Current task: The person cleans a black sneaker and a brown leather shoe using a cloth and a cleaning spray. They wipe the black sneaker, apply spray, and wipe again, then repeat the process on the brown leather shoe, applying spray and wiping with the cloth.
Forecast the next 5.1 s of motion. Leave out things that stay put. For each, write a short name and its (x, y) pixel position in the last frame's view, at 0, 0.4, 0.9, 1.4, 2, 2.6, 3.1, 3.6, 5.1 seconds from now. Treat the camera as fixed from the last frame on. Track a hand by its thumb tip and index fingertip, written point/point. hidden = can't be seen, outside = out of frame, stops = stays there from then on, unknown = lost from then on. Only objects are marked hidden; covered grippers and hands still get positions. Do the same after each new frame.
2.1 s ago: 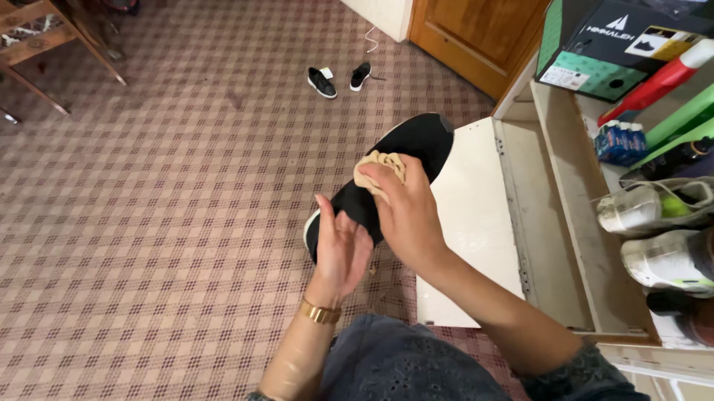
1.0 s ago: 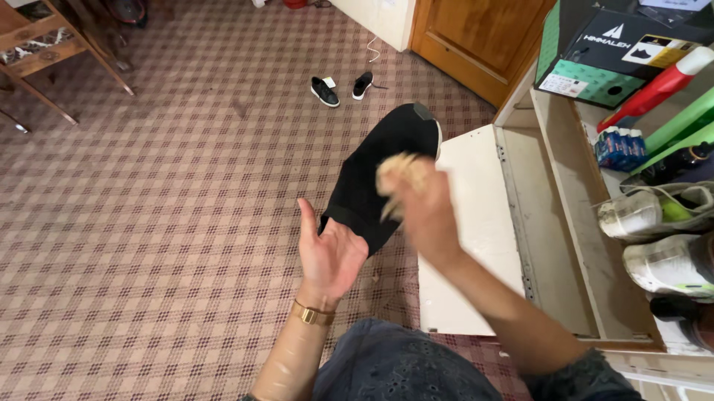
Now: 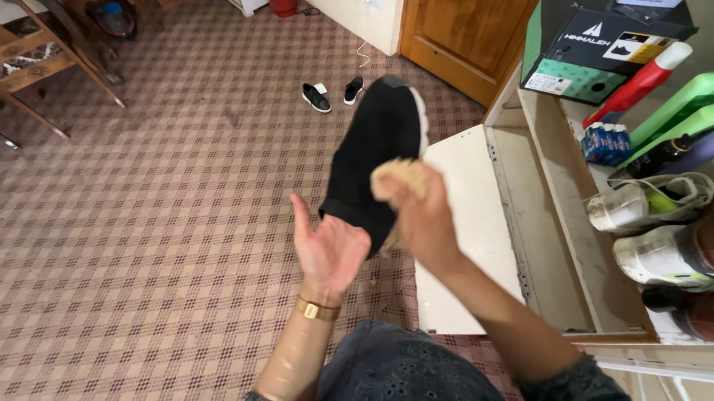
black slip-on sneaker with white sole: (374, 162) (387, 162) (402, 171) (379, 184) (408, 189) (441, 200) (536, 210) (665, 209) (549, 224)
beige cloth: (397, 180) (415, 182) (483, 125) (428, 139) (393, 218) (524, 210) (657, 272) (693, 257) outside
left hand: (291, 194)/(359, 168) (300, 185)/(371, 161) (375, 214)/(400, 198) (383, 217)/(387, 238) (380, 229)/(393, 228) (392, 203)/(422, 190) (481, 192)/(527, 199) (604, 194)/(647, 206) (536, 220)/(544, 212)
right hand: (395, 185)/(404, 164) (415, 206)/(403, 174) (475, 149)/(467, 122) (421, 162)/(413, 138) (390, 233)/(376, 218) (517, 210)/(530, 177) (640, 268)/(687, 255) (671, 275)/(696, 245) (577, 238)/(691, 209)

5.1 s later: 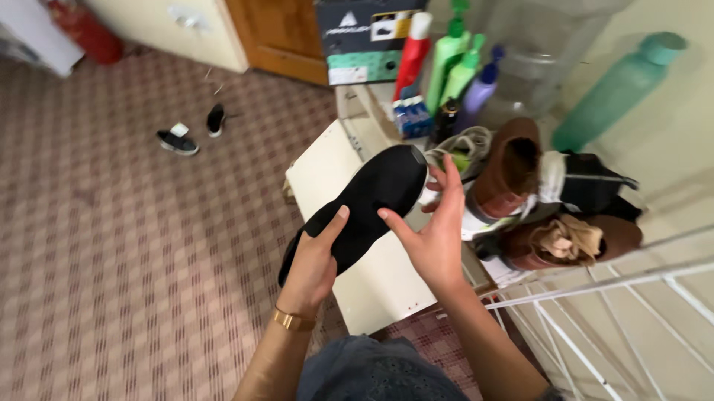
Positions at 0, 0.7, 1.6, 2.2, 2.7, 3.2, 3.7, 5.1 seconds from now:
black slip-on sneaker with white sole: (359, 209) (303, 236) (268, 190) (350, 174) (437, 265) (508, 312) hidden hidden
black slip-on sneaker with white sole: (586, 184) (586, 184) (586, 184) (586, 184) (586, 184) (586, 184) (586, 184) (632, 186)
left hand: (342, 212)/(355, 199) (261, 244)/(275, 244) (256, 188)/(254, 194) (326, 172)/(346, 182) (366, 176)/(374, 193) (413, 225)/(423, 252) (407, 231)/(420, 259) (427, 157)/(449, 172)
right hand: (385, 214)/(451, 158) (337, 213)/(350, 210) (238, 249)/(246, 226) (314, 226)/(328, 215) (401, 294)/(416, 298) (493, 306)/(522, 321) (484, 311)/(493, 314) (653, 201)/(674, 209)

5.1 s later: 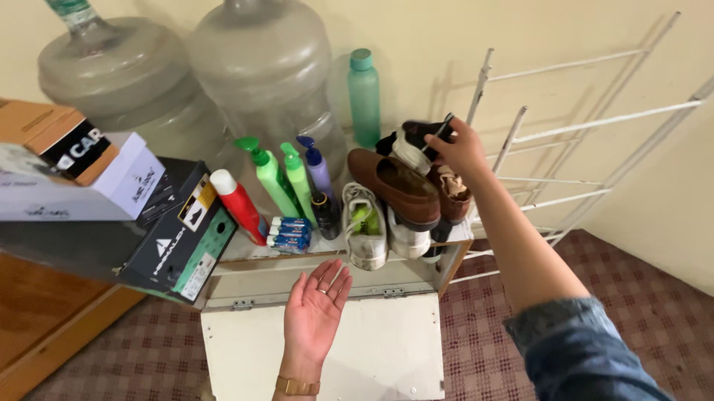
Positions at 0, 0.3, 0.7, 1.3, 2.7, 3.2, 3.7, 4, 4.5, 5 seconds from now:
black slip-on sneaker with white sole: (415, 145) (386, 118) (280, 266) (266, 302) (317, 351) (333, 324) (269, 333) (241, 327) (237, 334) (258, 331)
black spray can with gold ring: (325, 215) (325, 215) (325, 215) (325, 215) (325, 215) (325, 215) (325, 215) (327, 216) (329, 278) (306, 369)
left hand: (304, 273)/(329, 260) (290, 273)/(313, 262) (231, 304)/(240, 268) (226, 359)/(221, 318) (257, 375)/(275, 353) (277, 341)/(295, 337) (221, 341)/(256, 321) (204, 346)/(229, 321) (205, 339)/(226, 325) (218, 335)/(248, 318)
right hand: (426, 137)/(435, 129) (409, 194)/(421, 170) (336, 351)/(345, 324) (310, 322)/(313, 330) (350, 328)/(346, 318) (352, 323)/(356, 308) (332, 272)/(341, 254) (317, 218)/(334, 189) (325, 253)/(343, 226) (282, 354)/(290, 299)

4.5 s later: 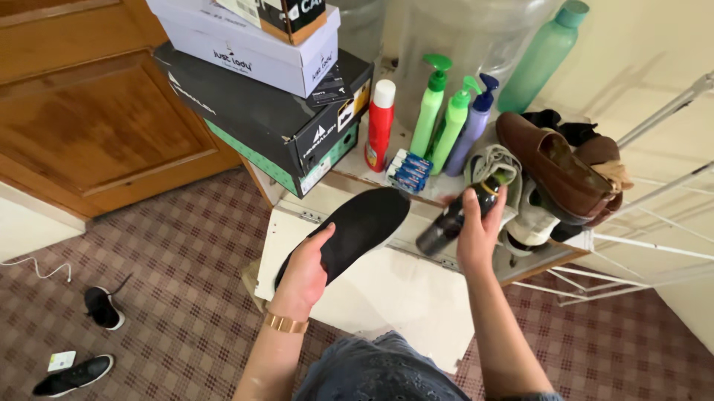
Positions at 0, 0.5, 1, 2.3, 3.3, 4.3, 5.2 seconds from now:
black slip-on sneaker with white sole: (348, 234) (379, 239) (402, 246) (412, 260) (413, 267) (414, 273) (374, 260)
black spray can with gold ring: (455, 219) (432, 293) (427, 304) (426, 315) (439, 314) (444, 320) (448, 273)
left hand: (331, 225)/(344, 222) (356, 225)/(378, 223) (361, 231)/(395, 231) (382, 241)/(406, 242) (384, 245)/(406, 249) (388, 250)/(409, 254) (343, 242)/(367, 238)
right hand: (470, 195)/(491, 177) (428, 265)/(444, 221) (410, 284)/(432, 249) (406, 297)/(421, 257) (421, 299)/(433, 256) (425, 303)/(438, 260) (442, 254)/(470, 224)

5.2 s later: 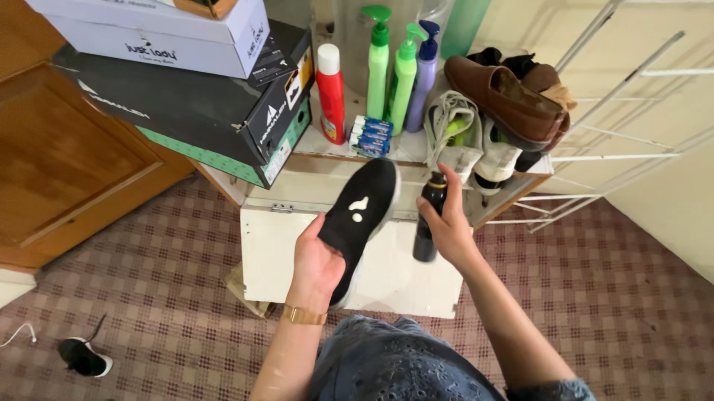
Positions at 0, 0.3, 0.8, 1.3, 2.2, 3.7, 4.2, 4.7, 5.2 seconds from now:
black slip-on sneaker with white sole: (357, 223) (334, 223) (348, 203) (383, 200) (458, 157) (388, 177) (392, 176) (385, 169) (382, 165)
beige cloth: (559, 97) (559, 97) (559, 97) (559, 97) (549, 104) (431, 148) (424, 146) (410, 163) (415, 191)
black spray can with gold ring: (430, 217) (420, 141) (418, 123) (433, 120) stops
left hand: (322, 213)/(345, 204) (300, 218)/(321, 205) (309, 205)/(329, 194) (350, 194)/(370, 185) (424, 153)/(445, 145) (343, 196)/(383, 183) (343, 191)/(387, 181) (332, 185)/(375, 165) (328, 194)/(374, 166)
right hand: (420, 201)/(440, 167) (410, 147)/(430, 110) (409, 127)/(427, 96) (543, 149)/(558, 145) (536, 117)/(542, 110) (429, 159)/(428, 131) (426, 166)/(425, 141) (414, 173)/(418, 150) (412, 187)/(419, 177)

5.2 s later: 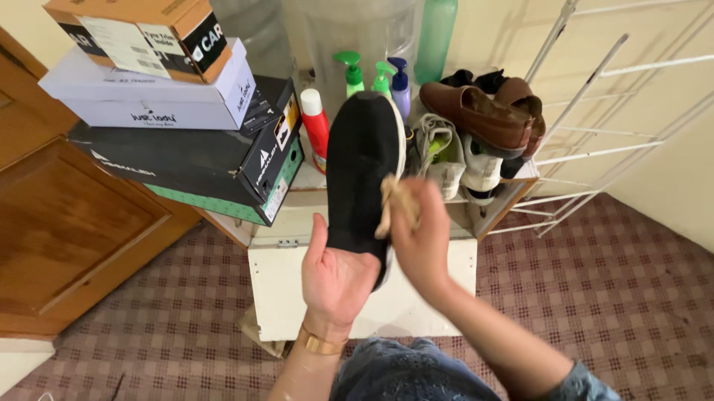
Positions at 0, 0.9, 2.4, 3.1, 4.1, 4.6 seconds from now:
black slip-on sneaker with white sole: (363, 184) (398, 191) (389, 207) (343, 213) (339, 263) (409, 241)
beige cloth: (395, 204) (416, 163) (379, 200) (445, 125) (454, 136) (454, 136)
left hand: (317, 216)/(356, 186) (377, 219)/(416, 199) (352, 231)/(388, 212) (295, 225)/(336, 200) (324, 249)/(338, 242) (394, 244)/(410, 242)
right hand: (395, 201)/(400, 191) (417, 164)/(414, 146) (379, 211)/(380, 193) (450, 133)/(467, 95) (382, 260)/(372, 253) (424, 312)/(426, 277)

